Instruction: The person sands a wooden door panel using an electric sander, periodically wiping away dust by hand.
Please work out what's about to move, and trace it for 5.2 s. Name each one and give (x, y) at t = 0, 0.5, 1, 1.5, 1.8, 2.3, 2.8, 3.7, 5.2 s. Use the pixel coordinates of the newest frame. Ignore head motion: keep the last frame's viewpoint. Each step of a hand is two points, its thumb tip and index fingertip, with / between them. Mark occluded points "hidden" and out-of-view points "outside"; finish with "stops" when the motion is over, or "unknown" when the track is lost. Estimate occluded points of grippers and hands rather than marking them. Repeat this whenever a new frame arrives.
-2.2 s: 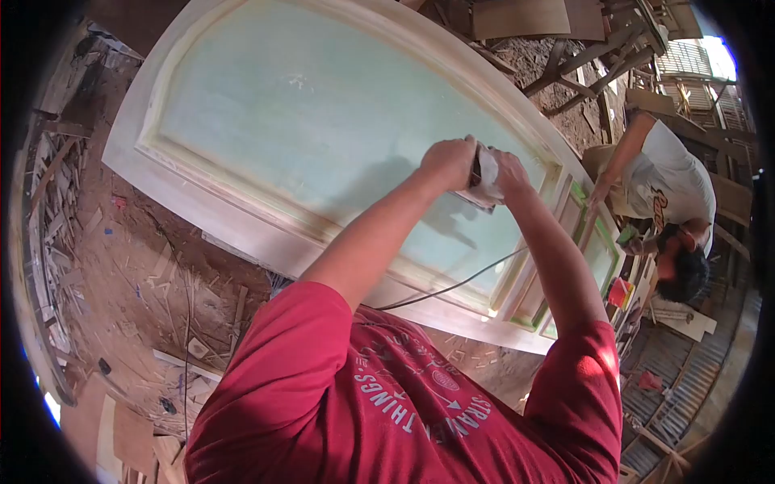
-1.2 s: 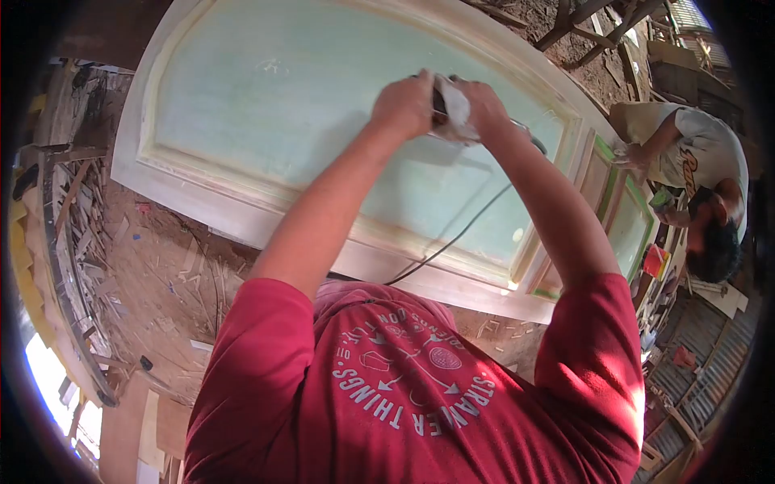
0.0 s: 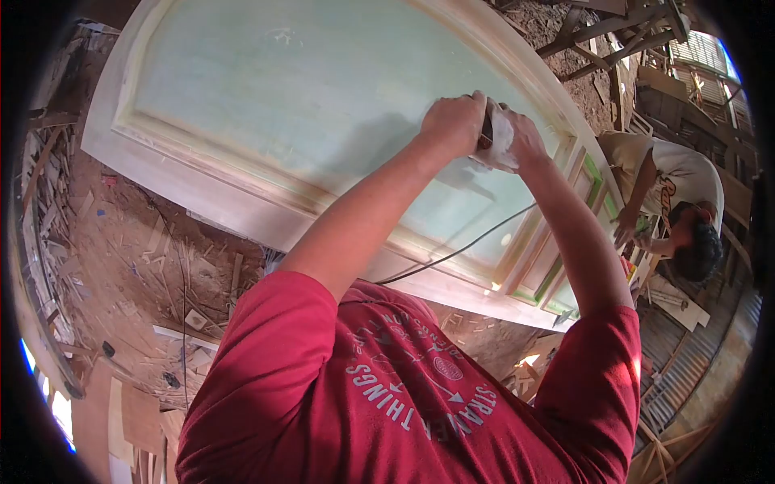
red corded electric sander: (492, 134) (431, 96) (492, 146) (505, 177) (486, 154) (433, 110) (430, 100) (490, 158) (497, 176)
left hand: (467, 130)/(471, 107) (404, 96)/(401, 71) (467, 143)/(466, 116) (455, 164)/(456, 118) (396, 111)/(381, 66) (384, 184)/(367, 137) (316, 89)/(280, 55) (384, 161)/(367, 111) (416, 132)/(398, 84)
right hand: (477, 143)/(486, 116) (417, 106)/(423, 76) (472, 154)/(485, 121) (504, 185)/(526, 157) (487, 168)/(508, 133) (443, 126)/(457, 81) (436, 113)/(456, 73) (493, 171)/(513, 128) (493, 184)/(518, 170)

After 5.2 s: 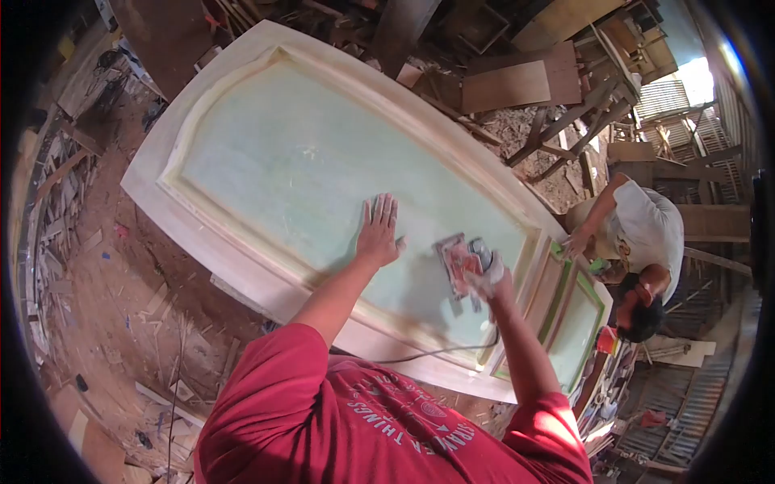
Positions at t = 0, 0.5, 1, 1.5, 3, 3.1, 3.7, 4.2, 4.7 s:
red corded electric sander: (469, 267) (483, 288) (417, 236) (406, 241) (338, 188) (343, 201) (415, 263) (359, 217) (349, 201)
left hand: (405, 237)/(392, 200) (429, 268)/(432, 232) (361, 234)/(344, 201) (344, 250)/(314, 220) (314, 255)/(291, 226) (313, 255)/(291, 227) (314, 255)/(295, 231) stops
right hand: (465, 273)/(485, 261) (480, 293)/(499, 284) (416, 242)/(439, 226) (406, 247)/(428, 229) (336, 190)/(358, 170) (339, 201)/(362, 182) (415, 270)/(435, 252) (357, 223)/(378, 200) (347, 200)/(369, 183)

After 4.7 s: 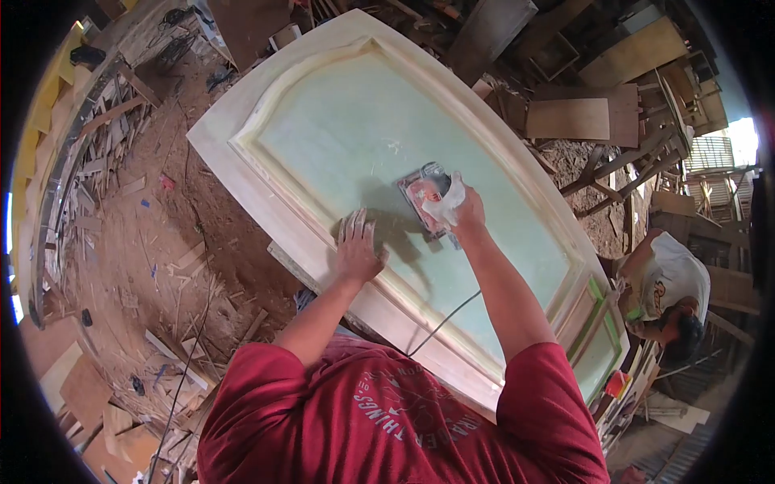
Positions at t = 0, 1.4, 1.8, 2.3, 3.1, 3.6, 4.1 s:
red corded electric sander: (431, 200) (422, 214) (420, 205) (489, 239) (468, 200) (426, 201) (435, 199)
left hand: (381, 245)/(371, 218) (384, 244)/(365, 211) (386, 248)/(372, 213) (423, 236)/(413, 195) (408, 212)/(394, 175) (387, 234)/(363, 199) (381, 236)/(362, 198)
right hand: (430, 198)/(452, 187) (423, 219)/(443, 203) (418, 210)/(440, 196) (489, 237)/(509, 234) (467, 197)/(488, 191) (427, 199)/(447, 190) (435, 200)/(458, 186)

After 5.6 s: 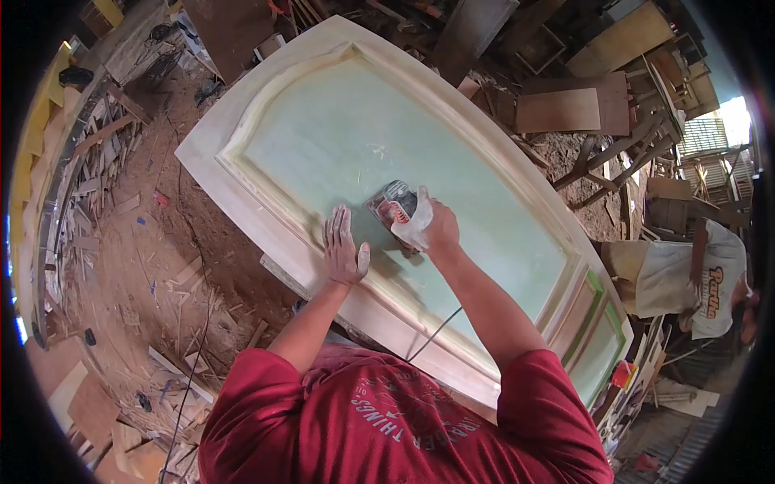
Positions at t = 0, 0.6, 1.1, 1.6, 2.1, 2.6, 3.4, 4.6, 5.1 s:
red corded electric sander: (401, 215) (426, 217) (411, 246) (470, 291) (513, 300) (495, 273) (465, 257) (465, 275) (446, 234)
right hand: (402, 219)/(422, 199) (424, 215)/(448, 199) (411, 251)/(433, 237) (466, 300)/(488, 290) (513, 300)/(528, 300) (493, 274)/(514, 273) (462, 260)/(486, 253) (462, 285)/(484, 275) (444, 235)/(467, 227)

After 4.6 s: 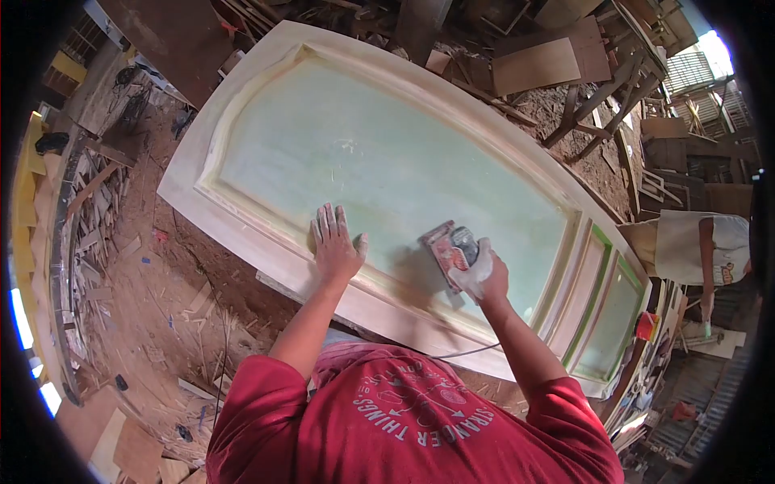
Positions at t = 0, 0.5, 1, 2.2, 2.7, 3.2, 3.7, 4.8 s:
red corded electric sander: (457, 255) (429, 216) (489, 222) (444, 197) (464, 184) (535, 224) (537, 227) (511, 198)
right hand: (455, 266)/(477, 252) (425, 218)/(450, 205) (488, 219)/(512, 213) (441, 193)/(464, 182) (461, 178)/(481, 170) (536, 207)/(551, 213) (537, 214)/(556, 219) (509, 185)/(523, 188)

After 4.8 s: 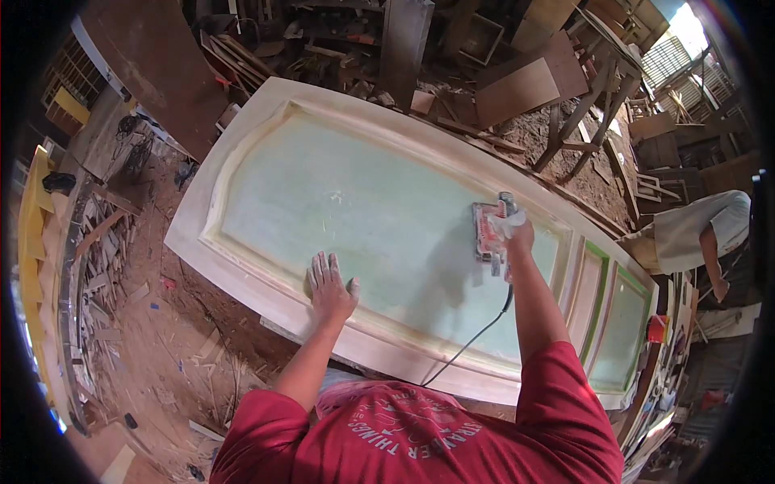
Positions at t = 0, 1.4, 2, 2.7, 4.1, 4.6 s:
red corded electric sander: (496, 229) (518, 278) (510, 287) (483, 286) (486, 302) (497, 300)
right hand: (493, 217)/(508, 217) (517, 273)/(538, 271) (506, 285)/(527, 283) (480, 286)/(503, 281) (484, 309)/(506, 300) (495, 303)/(517, 297)

